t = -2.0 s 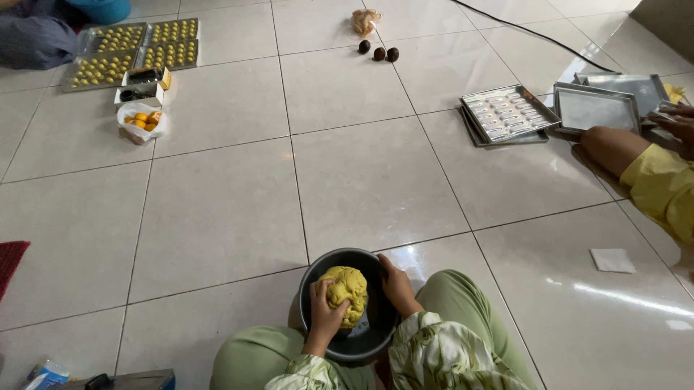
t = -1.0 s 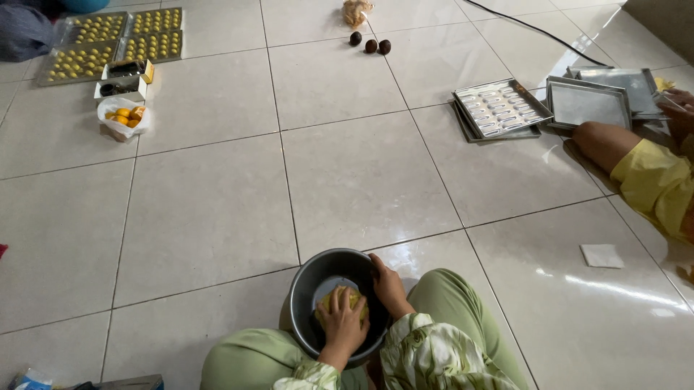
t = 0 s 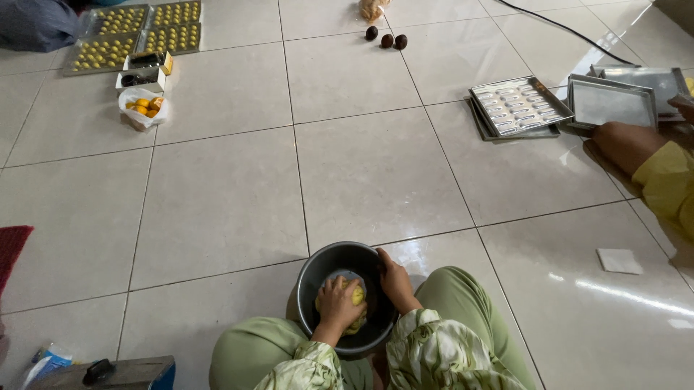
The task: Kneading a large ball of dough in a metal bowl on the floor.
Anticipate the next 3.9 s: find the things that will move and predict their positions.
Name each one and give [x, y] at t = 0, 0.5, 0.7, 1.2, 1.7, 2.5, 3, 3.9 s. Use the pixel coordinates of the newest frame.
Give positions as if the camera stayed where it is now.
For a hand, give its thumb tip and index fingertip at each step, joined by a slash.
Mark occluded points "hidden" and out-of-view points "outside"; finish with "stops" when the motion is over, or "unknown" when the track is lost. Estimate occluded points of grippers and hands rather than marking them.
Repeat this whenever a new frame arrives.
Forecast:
yellow dough ball: [344, 303] [358, 299] [355, 301] [353, 298] [350, 302] [352, 291] [340, 291] [339, 291]
left hand: [362, 302]/[358, 280] [352, 309]/[347, 299] [369, 313]/[362, 289] [368, 281]/[357, 276] [375, 308]/[366, 278] [349, 305]/[342, 297] [311, 287]/[303, 260] [302, 293]/[302, 264]
right hand: [382, 269]/[379, 249] [383, 270]/[381, 249] [383, 270]/[380, 248] [384, 271]/[380, 249] [384, 272]/[381, 250] [382, 270]/[380, 250] [329, 302]/[325, 283] [322, 300]/[322, 275]

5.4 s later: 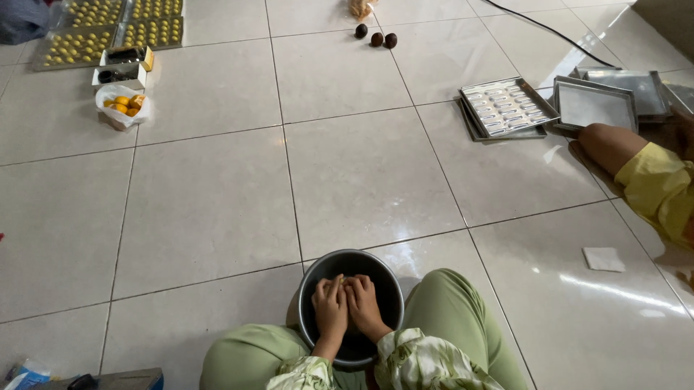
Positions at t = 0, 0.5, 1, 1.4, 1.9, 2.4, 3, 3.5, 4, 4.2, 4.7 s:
yellow dough ball: [345, 300] [349, 305] [347, 306] [349, 297] [349, 310] [349, 313] [345, 309] [340, 316] [340, 310] [342, 310] [347, 312]
left hand: [343, 291]/[344, 278] [337, 283]/[331, 275] [337, 283]/[334, 281] [346, 288]/[341, 276] [345, 287]/[339, 281] [339, 287]/[338, 288] [337, 301]/[335, 297] [312, 284]/[308, 270] stops
right hand: [346, 291]/[345, 282] [353, 285]/[359, 274] [354, 281]/[351, 279] [352, 288]/[355, 289] [348, 284]/[349, 278] [353, 283]/[354, 283] [348, 304]/[352, 298] [333, 314]/[331, 297] [323, 292]/[331, 286] [327, 298]/[331, 288] [322, 312]/[329, 292]

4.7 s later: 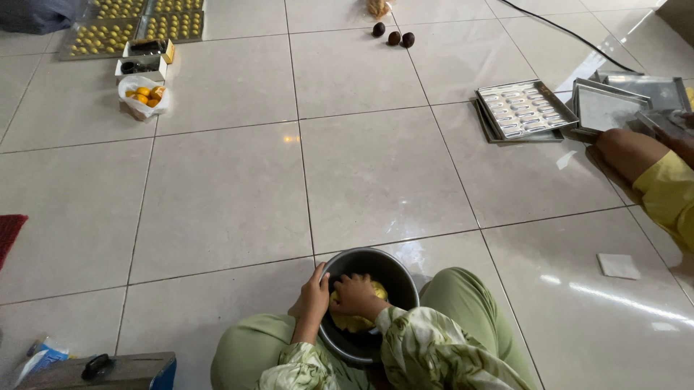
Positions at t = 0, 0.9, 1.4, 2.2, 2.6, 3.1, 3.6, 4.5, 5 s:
right hand: [333, 304]/[340, 284] [366, 303]/[367, 286] [333, 308]/[332, 291] [338, 311]/[342, 300] [332, 291]/[339, 273] [355, 313]/[355, 290] [347, 310]/[358, 284] [338, 293]/[340, 276] [346, 298]/[344, 283]

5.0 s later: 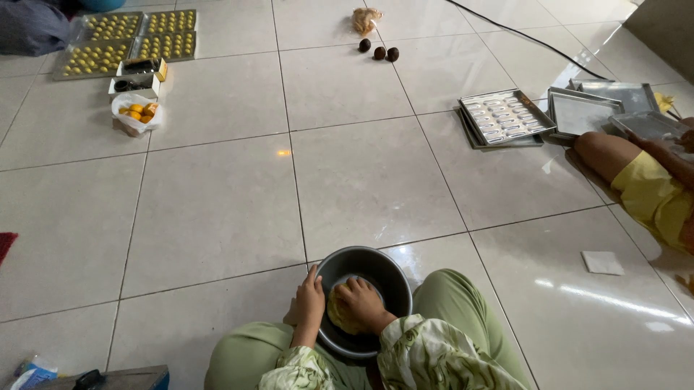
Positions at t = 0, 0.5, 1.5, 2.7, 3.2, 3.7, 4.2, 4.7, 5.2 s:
yellow dough ball: [348, 308] [350, 298] [353, 305] [351, 306] [352, 306] [350, 288] [349, 309] [346, 300] [344, 304]
right hand: [340, 301]/[338, 287] [356, 317]/[351, 295] [343, 324]/[339, 300] [340, 327]/[339, 298] [337, 321]/[333, 290] [348, 309]/[350, 284] [339, 335]/[327, 306] [338, 300]/[338, 277] [333, 309]/[331, 282]

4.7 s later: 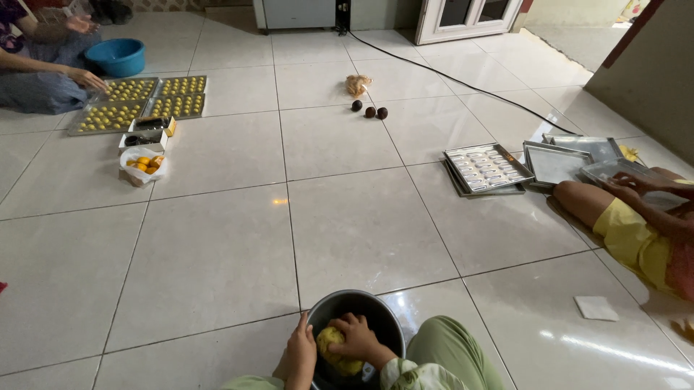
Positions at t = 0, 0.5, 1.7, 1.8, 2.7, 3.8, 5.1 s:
left hand: [309, 330]/[304, 314] [309, 329]/[304, 312] [308, 330]/[303, 313] [309, 328]/[304, 313] [310, 330]/[305, 314] [361, 346]/[355, 336] [349, 355]/[338, 340]
right hand: [332, 350]/[332, 324] [326, 360]/[325, 330] [323, 336]/[324, 322] [328, 349]/[324, 331] [345, 365]/[337, 335] [383, 326]/[377, 303] [385, 329]/[380, 306]

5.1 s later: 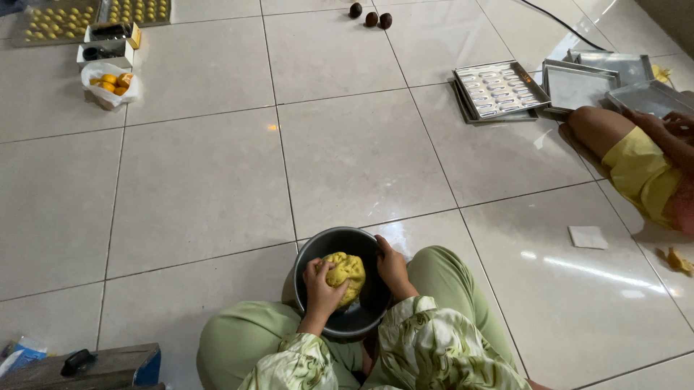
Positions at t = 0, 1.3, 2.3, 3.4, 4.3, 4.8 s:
left hand: [346, 282]/[335, 268] [366, 302]/[366, 272] [348, 281]/[337, 266] [359, 303]/[360, 272] [329, 276]/[330, 264] [300, 262]/[301, 240]
right hand: [381, 257]/[377, 236] [379, 257]/[373, 236] [379, 255]/[376, 234] [378, 255]/[375, 234] [376, 253]/[374, 233] [323, 288]/[318, 260]

